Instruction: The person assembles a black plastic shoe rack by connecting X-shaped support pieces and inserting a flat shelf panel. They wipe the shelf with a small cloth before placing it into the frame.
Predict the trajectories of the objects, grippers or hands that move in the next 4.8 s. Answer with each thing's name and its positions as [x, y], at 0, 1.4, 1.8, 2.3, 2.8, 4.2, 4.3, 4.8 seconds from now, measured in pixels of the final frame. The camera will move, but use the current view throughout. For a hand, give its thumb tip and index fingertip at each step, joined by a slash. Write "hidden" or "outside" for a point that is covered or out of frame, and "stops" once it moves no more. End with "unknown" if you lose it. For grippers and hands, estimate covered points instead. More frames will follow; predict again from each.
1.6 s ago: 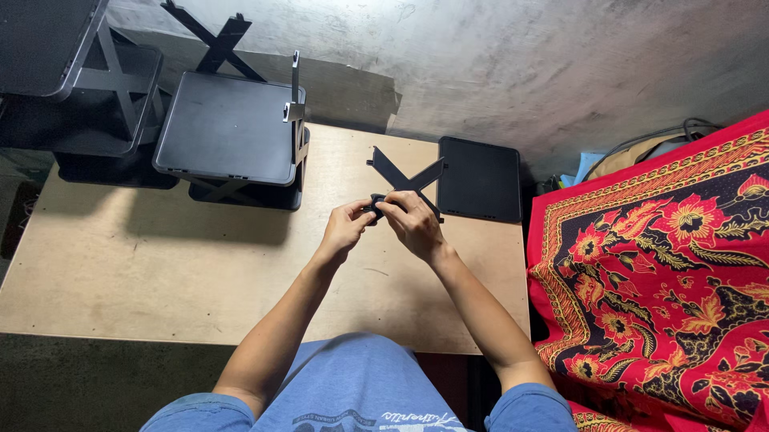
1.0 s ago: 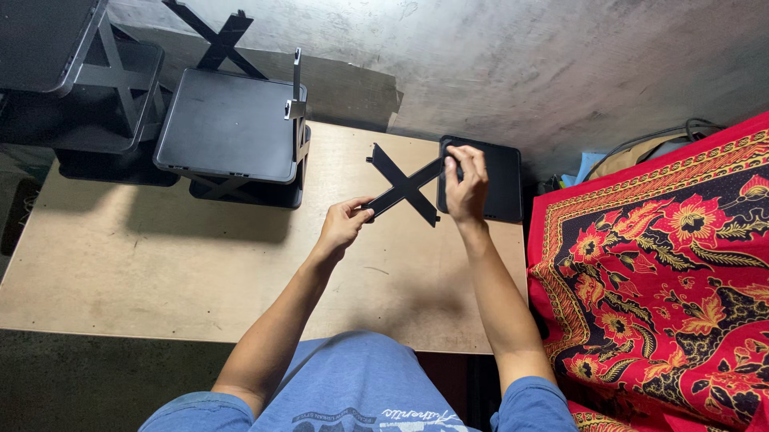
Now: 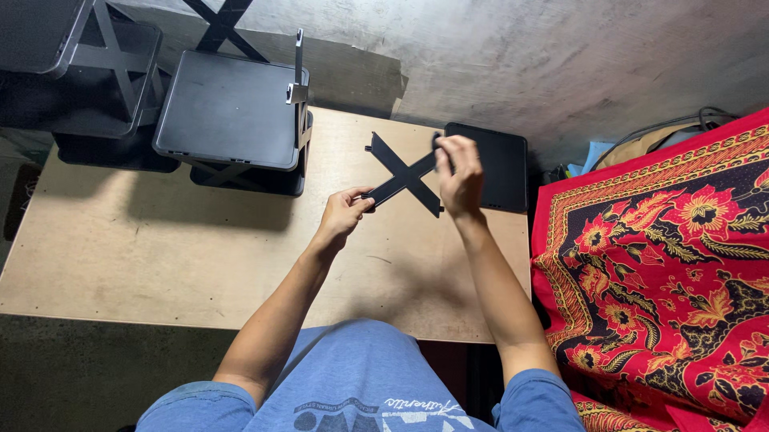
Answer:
small black cloth: [439, 144] [394, 177] [458, 146] [432, 181] [435, 181] [450, 140] [423, 151] [420, 161]
left hand: [373, 201]/[377, 191] [374, 200]/[377, 191] [372, 201]/[378, 190] [369, 176]/[379, 168] [378, 157]/[372, 144] [379, 201]/[388, 189] stops
right hand: [441, 151]/[440, 140] [398, 186]/[394, 178] [459, 152]/[459, 143] [414, 191]/[420, 170] [418, 182]/[419, 171] [450, 145]/[450, 131] [431, 166]/[424, 149] [428, 166]/[422, 156]

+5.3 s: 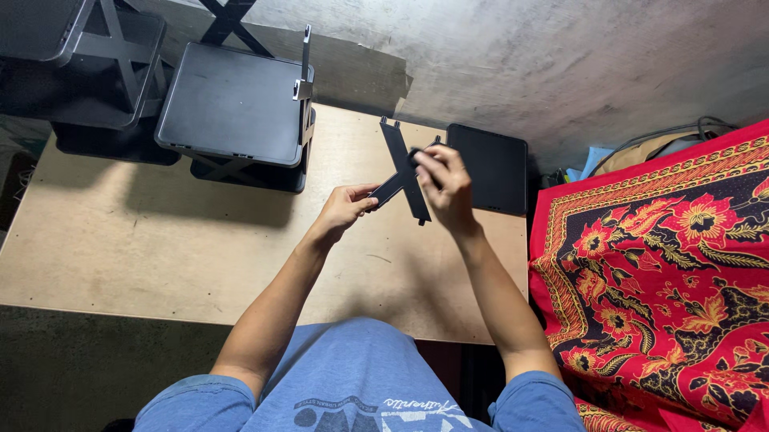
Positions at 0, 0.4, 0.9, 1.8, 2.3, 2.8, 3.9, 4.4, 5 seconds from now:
small black cloth: [416, 157] [412, 164] [428, 155] [452, 142] [399, 173] [445, 142] [429, 148] [439, 150] [419, 175]
right hand: [420, 170]/[419, 157] [417, 173]/[415, 165] [428, 163]/[430, 152] [453, 151]/[455, 137] [407, 188]/[401, 171] [450, 152]/[449, 135] [435, 165]/[429, 147] [444, 162]/[438, 147] [419, 166]/[421, 158]

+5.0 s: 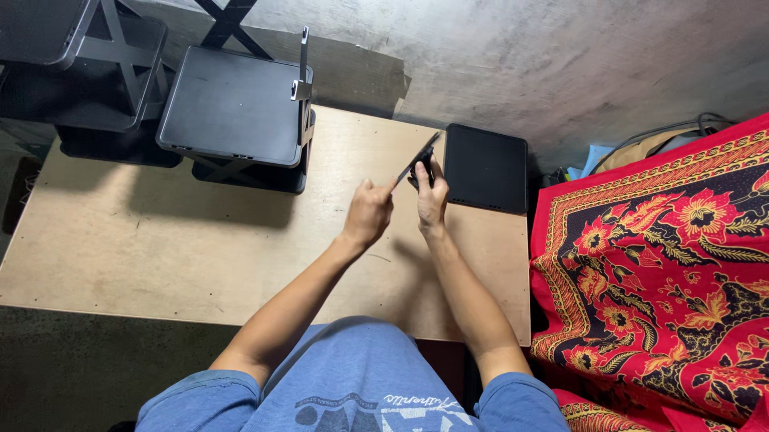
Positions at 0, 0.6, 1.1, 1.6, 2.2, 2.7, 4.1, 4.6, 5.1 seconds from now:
black X-shaped support piece: [415, 162] [422, 169] [408, 167] [414, 181] [416, 180] [410, 176] [398, 141] [410, 155] [397, 139]
small black cloth: [419, 175] [435, 153] [448, 170] [416, 132] [431, 140] [407, 143] [407, 171] [431, 133] [407, 164]
left hand: [387, 197]/[397, 178] [404, 214]/[399, 166] [384, 189]/[381, 169] [387, 199]/[390, 176] [389, 200]/[392, 176] [388, 192]/[390, 171] [377, 167]/[372, 145] [389, 178]/[385, 156] [377, 163]/[371, 140]
right hand: [420, 165]/[422, 158] [432, 167]/[429, 170] [472, 156]/[455, 153] [423, 139]/[420, 127] [421, 137]/[435, 125] [410, 150]/[408, 133] [400, 170]/[401, 157] [423, 128]/[426, 118] [400, 161]/[401, 151]

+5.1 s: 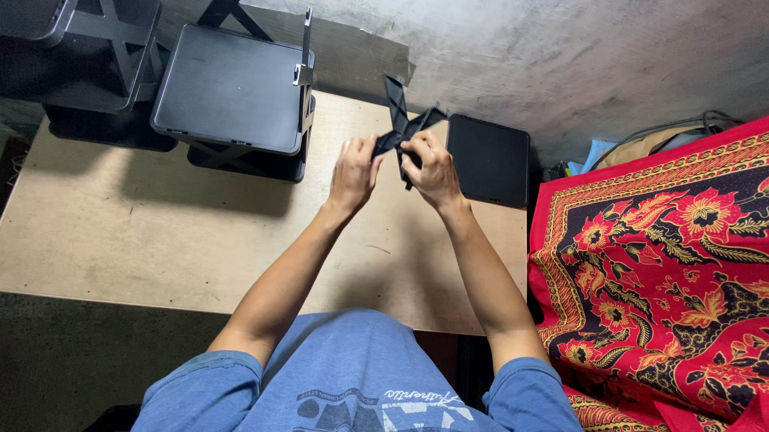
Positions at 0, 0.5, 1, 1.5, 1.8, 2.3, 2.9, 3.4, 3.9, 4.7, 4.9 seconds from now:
black X-shaped support piece: [401, 132] [408, 137] [408, 141] [399, 128] [428, 162] [391, 115] [410, 137] [406, 156] [408, 173] [401, 153] [409, 169]
small black cloth: [411, 158] [431, 139] [414, 141] [423, 164] [428, 110] [405, 173] [436, 148] [434, 158] [448, 133] [408, 181] [437, 130]
left hand: [380, 157]/[375, 133] [385, 163]/[381, 138] [387, 166]/[382, 142] [378, 154]/[371, 129] [404, 181]/[406, 158] [370, 144]/[362, 120] [394, 173]/[383, 151] [372, 125]/[377, 132] [383, 138]/[388, 142] [369, 122]/[373, 126] [383, 132]/[387, 135]
right hand: [404, 156]/[406, 145] [423, 138]/[425, 126] [406, 145]/[410, 121] [416, 167]/[414, 149] [426, 127]/[428, 102] [401, 177]/[401, 160] [418, 145]/[432, 137] [416, 165]/[430, 148] [438, 133]/[447, 123] [401, 187]/[398, 173] [428, 138]/[437, 118]

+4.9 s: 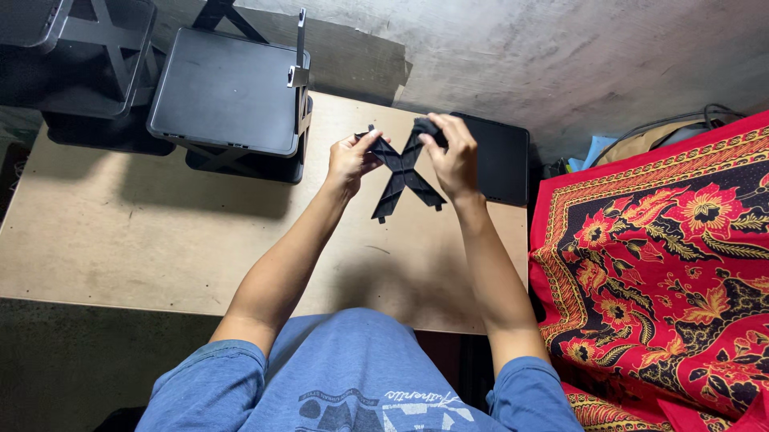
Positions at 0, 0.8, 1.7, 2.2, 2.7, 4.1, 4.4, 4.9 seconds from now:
black X-shaped support piece: [402, 169] [392, 158] [390, 156] [400, 175] [388, 155] [390, 159] [398, 172] [391, 163]
small black cloth: [429, 130] [403, 169] [394, 191] [414, 147] [375, 202] [388, 197] [426, 134] [390, 178]
left hand: [376, 132]/[380, 135] [364, 125]/[370, 127] [360, 124]/[364, 127] [376, 138]/[380, 142] [357, 121]/[361, 124] [358, 129]/[363, 132] [373, 137]/[378, 141] [366, 131]/[369, 135]
right hand: [420, 137]/[429, 117] [392, 174]/[391, 161] [387, 194]/[384, 182] [411, 149]/[412, 135] [370, 209]/[366, 195] [383, 203]/[379, 189] [417, 139]/[425, 123] [384, 184]/[383, 169]

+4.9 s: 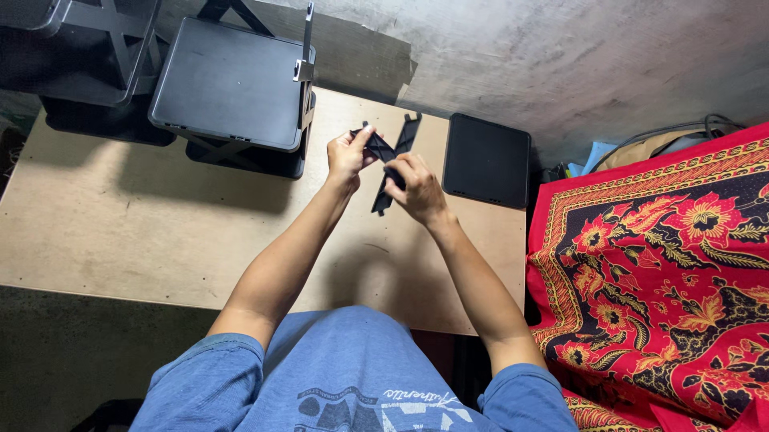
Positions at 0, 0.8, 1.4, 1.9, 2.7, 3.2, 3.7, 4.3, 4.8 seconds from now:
black X-shaped support piece: [395, 161] [405, 176] [392, 159] [393, 191] [392, 200] [304, 128] [254, 107] [253, 108] [262, 117]
small black cloth: [395, 176] [433, 137] [385, 202] [462, 181] [444, 213] stops
left hand: [370, 127]/[373, 131] [381, 140]/[386, 146] [359, 128]/[363, 132] [366, 160]/[369, 165] [361, 169]/[366, 174] [252, 129]/[234, 98] [227, 113]/[235, 101] [227, 115]/[234, 100] [234, 122]/[240, 108]
right hand: [388, 182]/[388, 166] [426, 139]/[432, 125] [381, 208]/[377, 193] [457, 181]/[464, 170] [407, 177]/[401, 164] [307, 144]/[309, 138] [264, 129]/[267, 116] [270, 131]/[273, 123] [278, 136]/[277, 124]

